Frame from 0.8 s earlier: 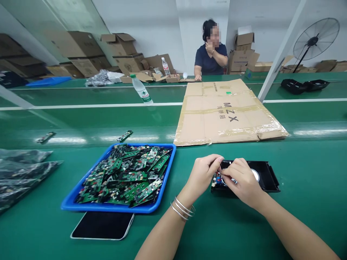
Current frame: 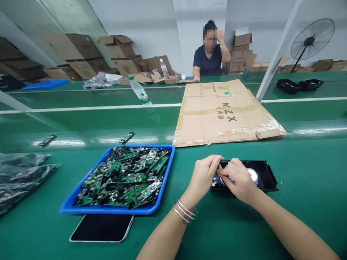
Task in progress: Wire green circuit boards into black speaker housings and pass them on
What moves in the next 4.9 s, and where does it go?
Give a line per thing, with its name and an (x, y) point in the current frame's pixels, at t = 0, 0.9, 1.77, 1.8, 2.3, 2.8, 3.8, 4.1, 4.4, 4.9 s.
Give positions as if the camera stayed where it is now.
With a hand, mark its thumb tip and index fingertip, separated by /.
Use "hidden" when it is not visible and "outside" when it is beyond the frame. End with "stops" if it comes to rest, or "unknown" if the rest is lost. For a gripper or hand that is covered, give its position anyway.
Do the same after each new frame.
green circuit board: (218, 176) (220, 176) (230, 171) (230, 171) (230, 172) (233, 176) (233, 176) (228, 174) (227, 172) (227, 170)
left hand: (221, 157)/(226, 163) (228, 188)/(226, 177) (230, 173)/(233, 167) (230, 173)/(233, 167) (231, 174)/(235, 169) (231, 177)/(240, 176) (230, 175)/(238, 175) (228, 177)/(230, 174) (229, 173)/(229, 168) (230, 170)/(228, 165)
right hand: (222, 174)/(220, 178) (245, 168)/(241, 166) (237, 175)/(235, 178) (237, 175)/(235, 178) (237, 177)/(236, 182) (235, 180)/(235, 176) (234, 179)/(234, 178) (234, 178)/(230, 174) (243, 171)/(243, 165) (237, 177)/(233, 176)

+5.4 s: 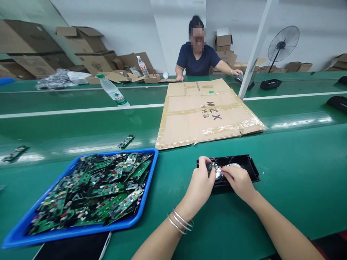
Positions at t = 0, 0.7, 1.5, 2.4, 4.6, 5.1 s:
black speaker housing: (228, 171) (228, 171) (228, 171) (227, 172) (339, 178) (339, 178)
green circuit board: (211, 168) (213, 169) (217, 173) (208, 172) hidden hidden
green circuit board: hidden hidden hidden hidden (184, 138) (180, 151)
left hand: (213, 168)/(211, 165) (214, 171)/(214, 167) (217, 175)/(221, 171) (212, 174)/(214, 169) (190, 148)/(189, 141) (188, 158)/(185, 150)
right hand: (223, 172)/(220, 172) (223, 171)/(222, 174) (221, 174)/(222, 177) (237, 159)/(234, 154) outside unknown

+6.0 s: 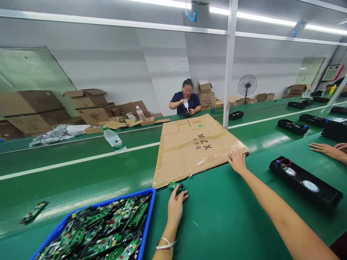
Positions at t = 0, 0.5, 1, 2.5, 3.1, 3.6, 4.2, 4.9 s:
green circuit board: (176, 186) (176, 186) (177, 187) (183, 191) stops
left hand: (183, 191)/(179, 185) (184, 191)/(180, 186) (183, 191)/(181, 187) (184, 191)/(184, 194) stops
right hand: (229, 158)/(233, 152) (238, 159)/(241, 155) (244, 160)/(246, 156) (242, 160)/(245, 158) (246, 162)/(246, 157) (246, 162)/(248, 155) stops

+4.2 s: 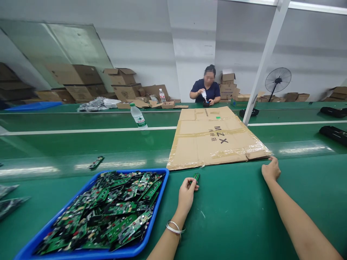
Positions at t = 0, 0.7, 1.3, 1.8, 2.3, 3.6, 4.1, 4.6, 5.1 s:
black speaker housing: (207, 103) (207, 103) (207, 103) (207, 103) (207, 103) (208, 120) (212, 120) (215, 121) (218, 128)
right hand: (266, 165)/(270, 157) (265, 164)/(270, 156) (266, 164)/(270, 157) (262, 165)/(258, 156) (259, 162)/(252, 156) (212, 132)/(214, 130) (219, 133)/(220, 130) (220, 128)/(222, 126) (221, 139)/(222, 136)

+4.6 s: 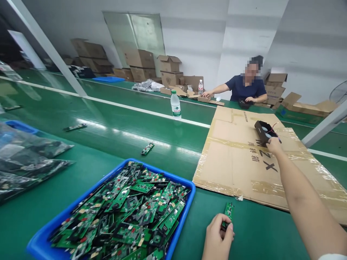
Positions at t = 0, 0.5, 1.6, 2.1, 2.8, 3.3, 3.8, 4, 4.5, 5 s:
green circuit board: (227, 215) (229, 215) (224, 210) outside outside outside outside outside outside outside
black speaker housing: (267, 134) (276, 150) outside outside stops
left hand: (231, 224)/(231, 227) (233, 223)/(232, 226) (229, 222)/(225, 214) outside outside outside outside outside outside outside
right hand: (266, 143)/(268, 141) (267, 162)/(269, 157) outside outside outside outside outside outside outside outside

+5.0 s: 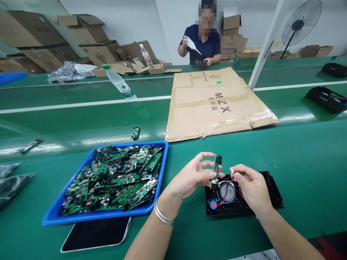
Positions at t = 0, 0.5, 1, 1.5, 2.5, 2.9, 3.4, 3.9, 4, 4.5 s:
green circuit board: (216, 172) (219, 178) (220, 178) (223, 179) (219, 189) (221, 180) (220, 178) (224, 191) (227, 192) (228, 182)
left hand: (219, 173)/(216, 158) (222, 180)/(220, 160) (224, 182)/(221, 164) (226, 189)/(223, 163) (226, 195)/(219, 178) (232, 183)/(217, 171) (230, 181)/(217, 170) (230, 198)/(227, 180) (232, 196)/(228, 181) (230, 185)/(230, 176)
right hand: (234, 173)/(231, 173) (229, 179)/(225, 179) (228, 179)/(224, 179) (231, 181)/(227, 181) (258, 218)/(242, 211) (249, 200)/(239, 201) (245, 192)/(244, 194) (240, 190)/(236, 193) (242, 187)/(237, 190) (242, 187)/(237, 190)

